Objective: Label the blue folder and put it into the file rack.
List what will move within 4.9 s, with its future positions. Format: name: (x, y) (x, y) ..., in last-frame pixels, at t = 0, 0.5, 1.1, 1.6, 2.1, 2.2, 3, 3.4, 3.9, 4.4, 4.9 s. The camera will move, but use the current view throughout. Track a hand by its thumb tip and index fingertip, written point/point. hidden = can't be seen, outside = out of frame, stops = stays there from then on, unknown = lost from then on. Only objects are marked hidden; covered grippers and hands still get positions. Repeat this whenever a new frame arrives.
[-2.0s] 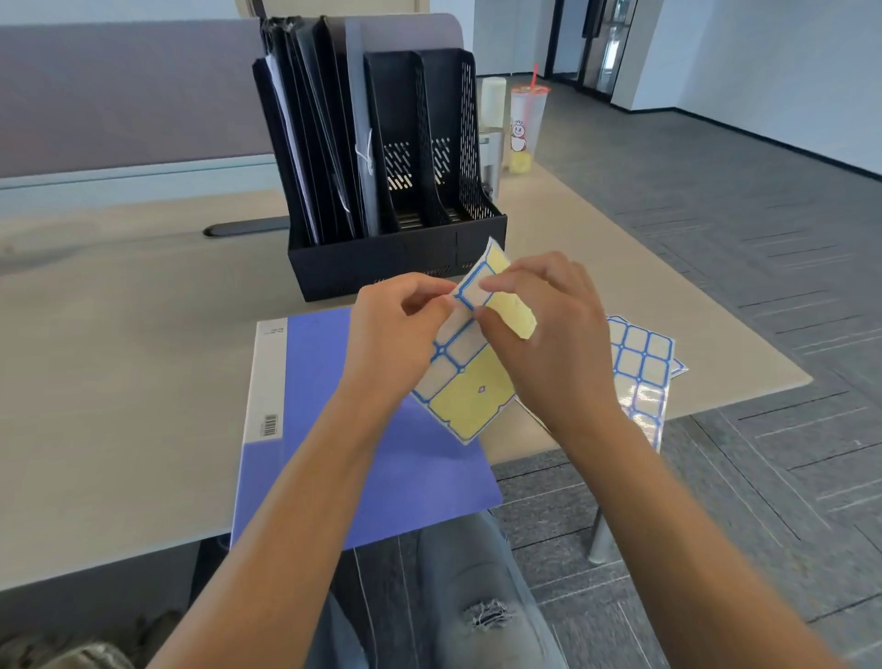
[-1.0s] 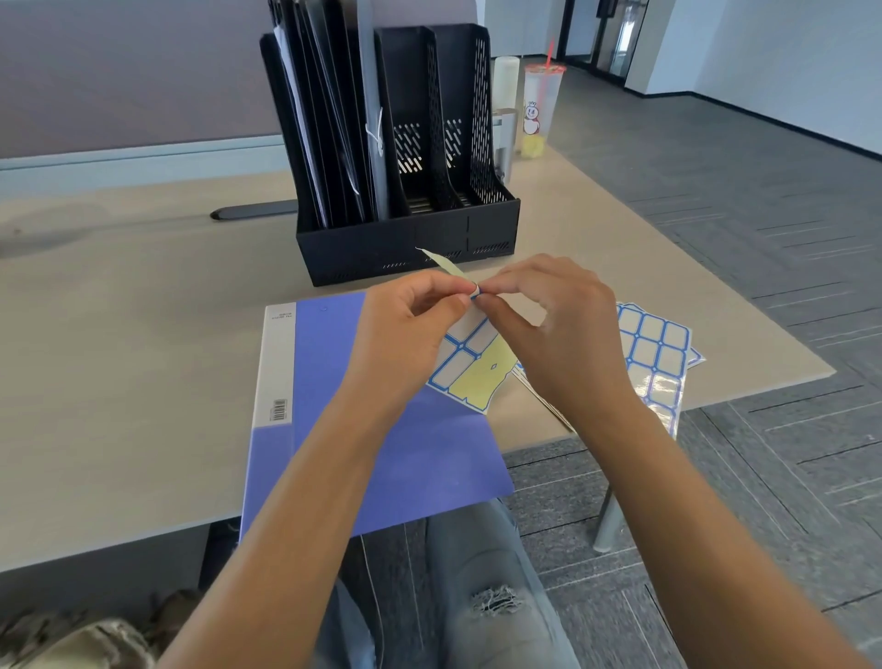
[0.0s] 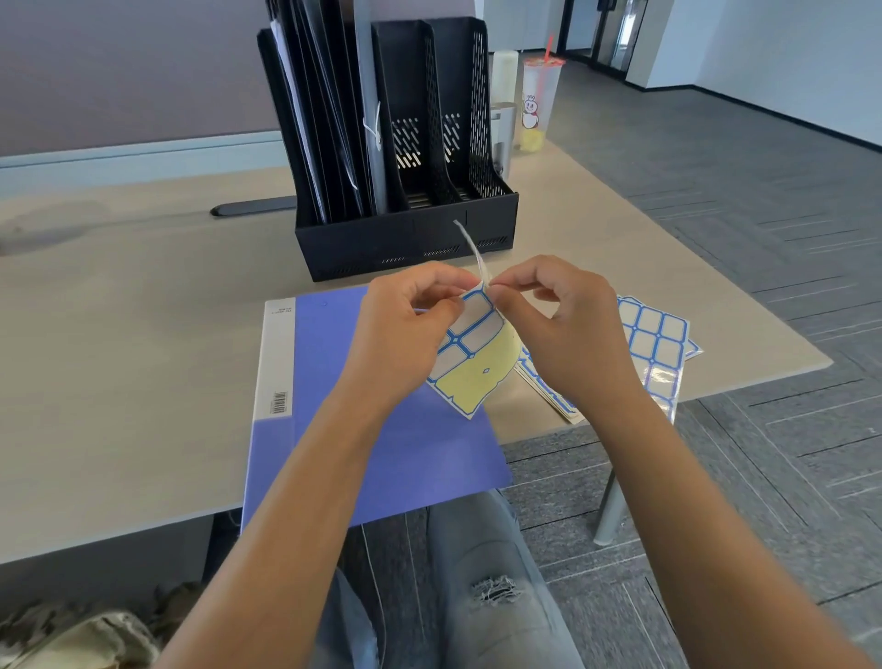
blue folder: (358, 410) (358, 410) (358, 410) (358, 410) (358, 410) (358, 410) (358, 410) (358, 410) (370, 400) (367, 389) (351, 338)
yellow label sheet, partly used: (473, 345) (497, 360) (564, 326) (613, 348) (639, 352) stops
white label sticker with blue border: (484, 277) (506, 289) (623, 270) (708, 294) (622, 290) (597, 288) (348, 327) (352, 332) (384, 335) (384, 326) (416, 237)
left hand: (453, 298)/(475, 282) (484, 307)/(509, 288) (518, 292)/(550, 275) (586, 303)/(593, 286) (596, 320)/(613, 301) (584, 319)/(594, 299) (334, 326)/(338, 346) (333, 334)/(341, 341) (304, 333)/(263, 335) (281, 337)/(251, 305) (234, 299)/(192, 236)
right hand: (500, 286)/(495, 291) (515, 296)/(514, 294) (647, 272)/(645, 280) (730, 298)/(728, 300) (629, 294)/(624, 299) (603, 293)/(598, 296) (372, 320)/(373, 330) (371, 327)/(369, 332) (400, 328)/(401, 333) (403, 321)/(402, 321) (434, 229)/(435, 239)

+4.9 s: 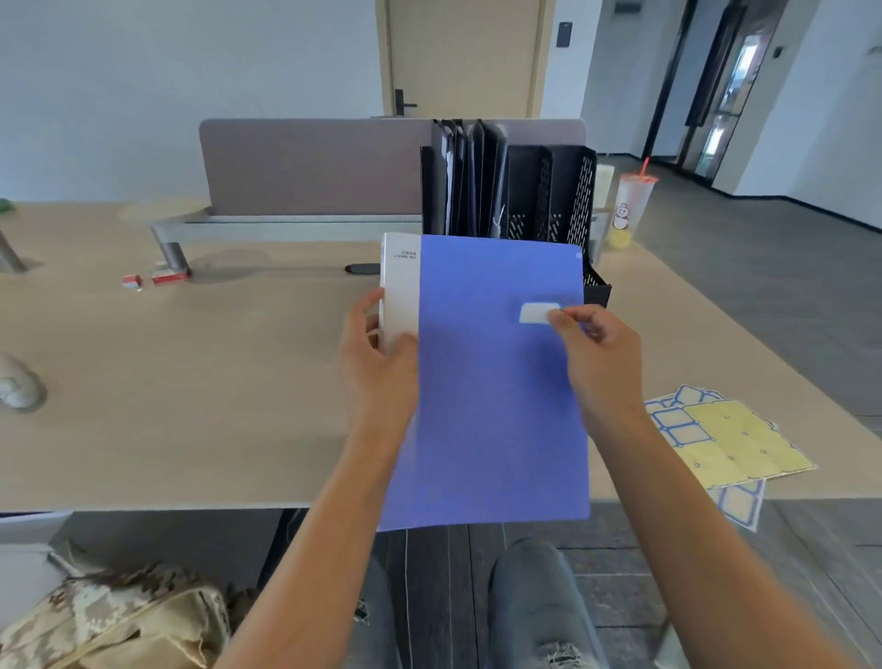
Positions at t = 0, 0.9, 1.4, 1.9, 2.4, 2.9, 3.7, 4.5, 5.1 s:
blue folder: (482, 382) (493, 335) (503, 332) (505, 331) (504, 332) (499, 334) stops
white label sticker with blue border: (539, 313) (580, 234) (606, 226) (601, 213) stops
left hand: (404, 339)/(389, 293) (515, 197)/(555, 164) (545, 200)/(581, 169) (572, 205)/(594, 175) (584, 198)/(591, 175) (582, 200)/(587, 177) (590, 210)/(586, 175) (581, 208)/(589, 176) (577, 213)/(590, 178)
right hand: (554, 308)/(555, 316) (603, 236)/(596, 245) (634, 229)/(627, 237) (630, 215)/(620, 220) (633, 215)/(620, 224) (630, 215)/(618, 220) (629, 223)/(620, 235) (629, 223)/(620, 230) (625, 218)/(651, 212)

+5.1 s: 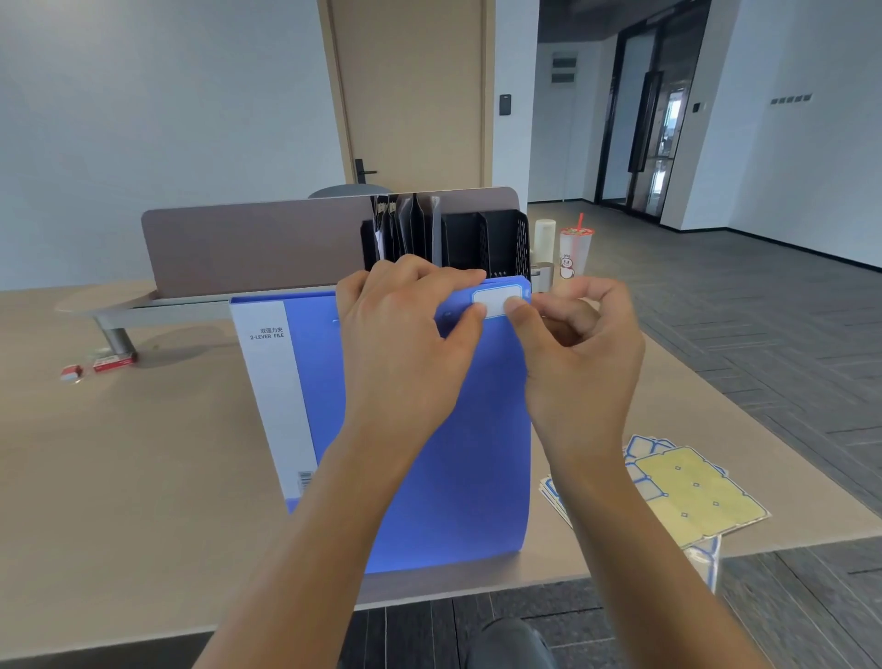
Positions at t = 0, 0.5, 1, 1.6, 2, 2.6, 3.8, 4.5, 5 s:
blue folder: (407, 430) (403, 429) (405, 428) (402, 432) (401, 434) (412, 428) (525, 258) (430, 194) (424, 236)
white label sticker with blue border: (498, 301) (498, 300) (497, 299) (495, 300) (494, 301) (502, 297) (575, 142) (430, 107) (414, 175)
left hand: (473, 300)/(482, 267) (473, 291)/(479, 273) (463, 283)/(482, 273) (463, 300)/(477, 273) (455, 298)/(477, 272) (344, 354)/(242, 290) (436, 276)/(369, 246) (417, 288)/(375, 264) (421, 300)/(376, 263)
right hand: (522, 300)/(544, 293) (522, 294)/(553, 279) (528, 290)/(545, 279) (521, 312)/(520, 307) (516, 309)/(518, 304) (494, 392)/(485, 370) (547, 288)/(542, 294) (457, 233)/(452, 213) (433, 269)/(433, 252)

